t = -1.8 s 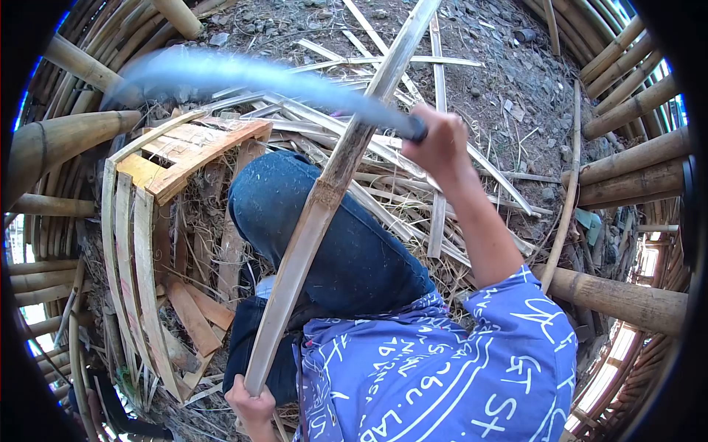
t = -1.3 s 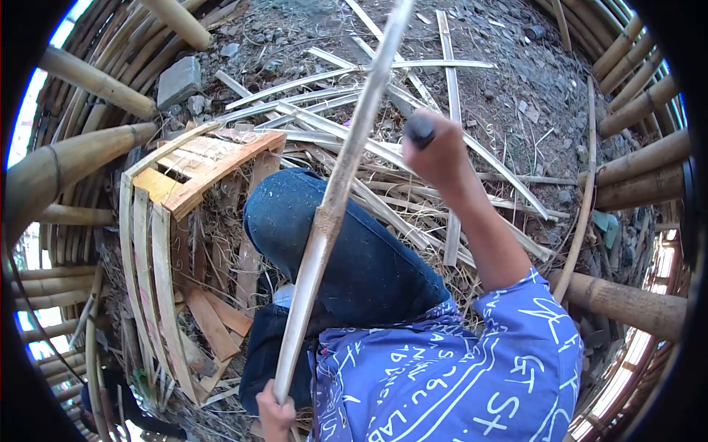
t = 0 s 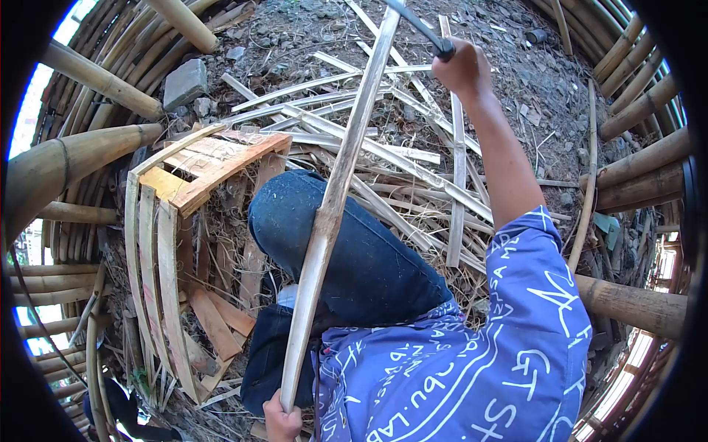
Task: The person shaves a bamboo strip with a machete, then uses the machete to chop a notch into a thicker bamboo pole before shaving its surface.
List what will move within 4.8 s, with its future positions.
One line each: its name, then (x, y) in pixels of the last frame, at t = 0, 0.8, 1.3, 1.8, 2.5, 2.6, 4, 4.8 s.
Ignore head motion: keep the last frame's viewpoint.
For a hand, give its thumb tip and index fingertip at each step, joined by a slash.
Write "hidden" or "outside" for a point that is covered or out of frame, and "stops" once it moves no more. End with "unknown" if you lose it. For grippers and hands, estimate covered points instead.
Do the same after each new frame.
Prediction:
machete: (414, 20) (459, 88) (244, 157) (345, 68) (267, 142) (261, 165) (330, 97) (416, 90)
long bamboo strip: (331, 212) (331, 230) (344, 169) (339, 168) (337, 190) (335, 203) (343, 190) (353, 183)
left hand: (295, 408)/(290, 389) (275, 404)/(272, 401) (279, 360)/(271, 361) (289, 369)/(281, 367) (306, 350)/(281, 370) (303, 345)/(278, 367) (303, 333)/(281, 356) (286, 335)/(279, 337)
right hand: (442, 50)/(444, 51) (415, 137)/(420, 139) (370, 208)/(371, 199) (393, 121)/(397, 123) (373, 185)/(376, 179) (371, 194)/(375, 185) (410, 145)/(412, 149) (417, 176)/(417, 157)

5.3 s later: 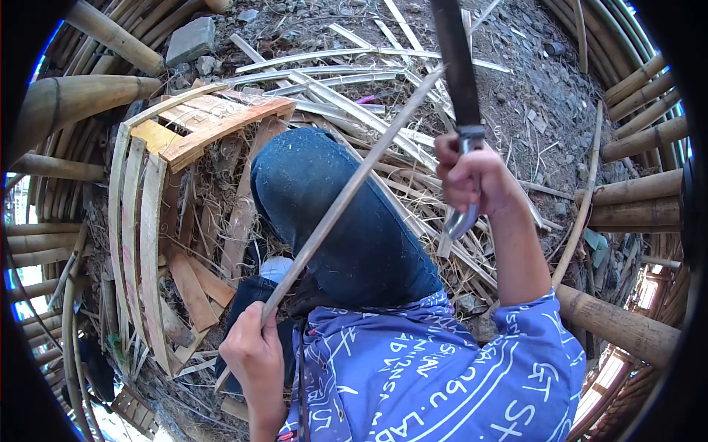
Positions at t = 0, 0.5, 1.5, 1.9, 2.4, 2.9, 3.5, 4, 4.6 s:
machete: (462, 83) (455, 103) (543, 81) (602, 55) (606, 55) (550, 100) (460, 164) (456, 132) (542, 93)
long bamboo strip: (371, 160) (378, 169) (289, 232) (417, 79) (562, 86) (547, 87) (421, 117) (408, 126) (209, 91)
left hand: (268, 309)/(259, 309) (233, 316)/(226, 311) (165, 285)/(157, 283) (203, 123)/(191, 73) (246, 181)/(217, 124) (380, 203)/(371, 147) (450, 186)/(434, 179) (424, 149)/(427, 150) (210, 77)/(225, 85)
right hand: (453, 170)/(460, 159) (453, 205)/(459, 192) (524, 159)/(519, 133) (600, 137)/(605, 143) (610, 106)/(620, 119) (594, 107)/(601, 122) (468, 191)/(471, 203) (450, 177)/(440, 181) (503, 156)/(497, 149)

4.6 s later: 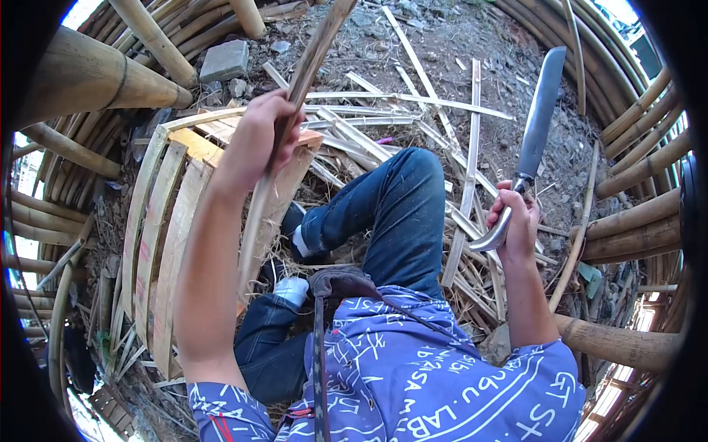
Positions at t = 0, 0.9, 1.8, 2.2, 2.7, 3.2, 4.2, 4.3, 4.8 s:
machete: (534, 138) (411, 148) (365, 132) (394, 125) (392, 131) (387, 135) (475, 121) (453, 186) (479, 103)
long bamboo strip: (290, 110) (417, 201) (376, 188) (374, 181) (367, 182) (372, 183) (370, 176) (374, 174) (369, 182)
left hand: (295, 99)/(302, 109) (412, 212)/(399, 218) (376, 205)/(355, 214) (374, 199)/(352, 211) (372, 193)/(351, 209) (375, 193)/(354, 211) (374, 189)/(352, 210) (378, 188)/(354, 209) (371, 201)/(338, 219)
right hand: (504, 187)/(499, 182) (451, 225)/(460, 219) (430, 186)/(436, 185) (432, 179)/(437, 178) (431, 177)/(434, 177) (432, 182)/(435, 180) (464, 177)/(464, 172) (438, 195)/(441, 193) (450, 170)/(465, 177)

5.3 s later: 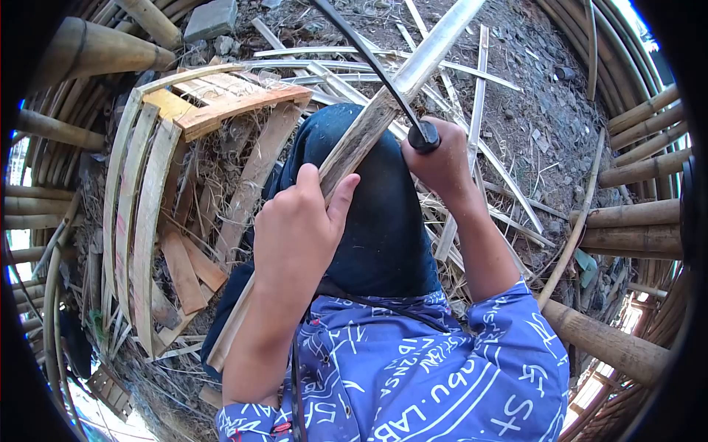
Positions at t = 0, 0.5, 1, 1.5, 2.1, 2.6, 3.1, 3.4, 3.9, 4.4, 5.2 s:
machete: (376, 66) (349, 60) (465, 66) (326, 61) (395, 47) (509, 85) (501, 87) (561, 62) outside (256, 69) (195, 119)
long bamboo strip: (354, 146) (347, 146) (283, 157) (339, 153) (351, 163) (336, 180) (318, 197) (259, 200) (167, 143) (178, 127) (191, 156)
left hand: (354, 176)/(312, 195) (344, 174)/(305, 195) (277, 202)/(258, 226) (327, 201)/(288, 223) (333, 214)/(295, 233) (301, 254)/(265, 271) (274, 258)/(247, 269) (215, 254)/(196, 258) (147, 174)/(120, 178) (169, 132)/(157, 146) (188, 164)/(179, 173)
right hand: (406, 135)/(414, 136) (406, 124)/(414, 126) (448, 116)/(449, 124) (422, 150)/(429, 149) (446, 124)/(448, 129) (482, 123)/(483, 132) (459, 119)/(464, 123) (500, 106)/(508, 107) (371, 77)/(383, 72) (277, 155)/(284, 147) (248, 174)/(255, 163)

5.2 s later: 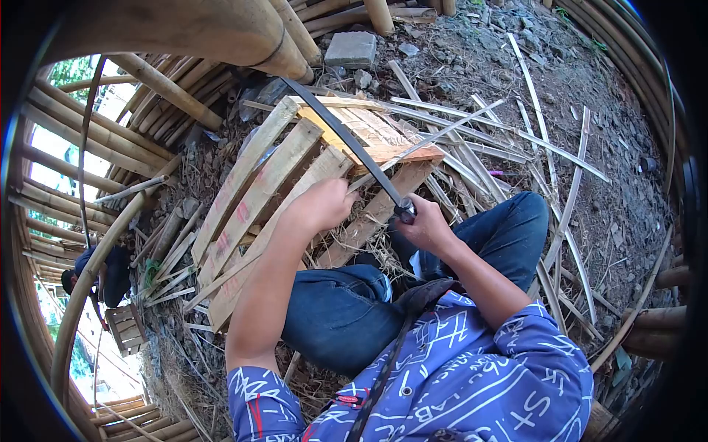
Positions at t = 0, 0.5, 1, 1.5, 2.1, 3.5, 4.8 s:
machete: (363, 155) (403, 157) (440, 141) (478, 147) (443, 163) (437, 187) (395, 174)
long bamboo strip: (356, 186) (365, 186) (366, 189) (387, 184) (384, 182) (367, 257) (331, 259)
left hand: (355, 192)/(339, 195) (357, 198)/(345, 204) (344, 214)/(331, 216) (330, 231)/(318, 232) (322, 231)/(308, 228) (298, 352)/(280, 365) (286, 365)/(279, 376)
right hand: (399, 217)/(406, 209) (414, 229)/(420, 225) (418, 221)/(420, 213) (437, 218)/(444, 225) (420, 258)/(433, 260) (429, 263)/(437, 263) (403, 242)/(409, 234)

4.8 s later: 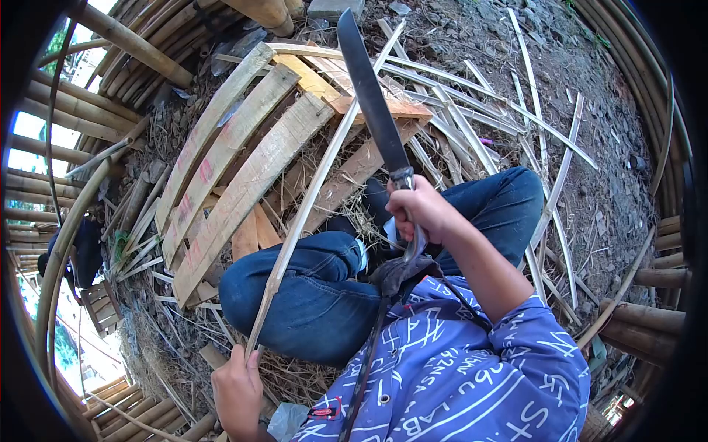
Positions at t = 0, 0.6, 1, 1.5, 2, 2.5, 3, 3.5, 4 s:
machete: (381, 124) (380, 111) (378, 106) (388, 101) (396, 104) (400, 103) (360, 133) (380, 109) (543, 136)
long bamboo strip: (301, 221) (277, 200) (287, 205) (291, 205) (295, 209) (293, 216) (291, 218) (290, 217) (416, 241)
left hand: (252, 349)/(245, 361) (231, 366)/(223, 358) (231, 361)/(222, 353) (231, 359)/(221, 349) (228, 361)/(221, 360) (232, 361)/(225, 361) (235, 360)/(224, 356) (233, 354)/(223, 353) (289, 351)/(275, 343)
right hand: (387, 203)/(393, 195) (398, 198)/(399, 192) (397, 181)/(408, 159) (403, 157)/(414, 148) (424, 159)/(428, 154) (429, 164)/(428, 159) (404, 195)/(402, 189) (407, 172)/(408, 161) (523, 223)/(532, 217)

